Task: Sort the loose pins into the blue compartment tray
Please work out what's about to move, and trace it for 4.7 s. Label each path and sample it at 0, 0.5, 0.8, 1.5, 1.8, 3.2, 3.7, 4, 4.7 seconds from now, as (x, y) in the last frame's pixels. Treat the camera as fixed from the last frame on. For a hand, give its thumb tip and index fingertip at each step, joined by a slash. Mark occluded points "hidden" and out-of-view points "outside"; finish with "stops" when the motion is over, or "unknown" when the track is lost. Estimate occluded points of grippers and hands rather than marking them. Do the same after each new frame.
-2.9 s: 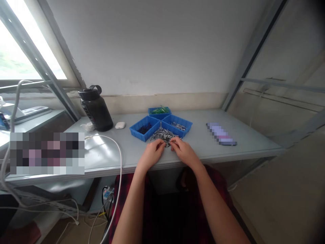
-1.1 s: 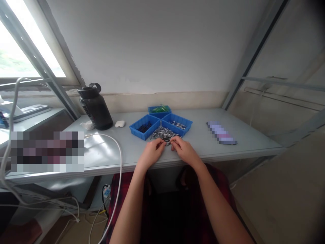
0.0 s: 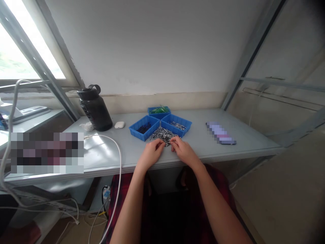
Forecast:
right hand: (172, 142)/(170, 144) (172, 141)/(175, 149) (172, 141)/(175, 149) (173, 142)/(170, 143) (174, 141)/(170, 141) (172, 141)/(174, 147) (173, 142)/(171, 143) stops

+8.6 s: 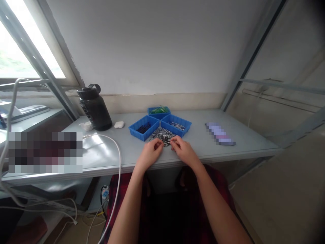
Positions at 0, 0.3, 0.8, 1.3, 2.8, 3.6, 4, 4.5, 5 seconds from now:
right hand: (172, 142)/(170, 143) (172, 142)/(171, 147) (172, 142)/(170, 143) (172, 142)/(171, 148) (171, 143)/(169, 143) (172, 144)/(170, 143) (170, 146)/(170, 146) (170, 149)/(169, 150) (174, 141)/(173, 136)

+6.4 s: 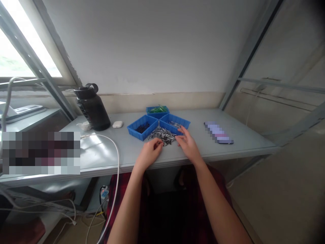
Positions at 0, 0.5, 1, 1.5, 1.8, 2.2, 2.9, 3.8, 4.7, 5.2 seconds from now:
right hand: (177, 137)/(181, 125) (176, 137)/(178, 126) (177, 137)/(180, 126) (177, 136)/(181, 126) (178, 136)/(181, 125) (179, 136)/(183, 125) (170, 145)/(168, 142) (172, 144)/(168, 143) (174, 141)/(168, 142) (169, 151)/(168, 152)

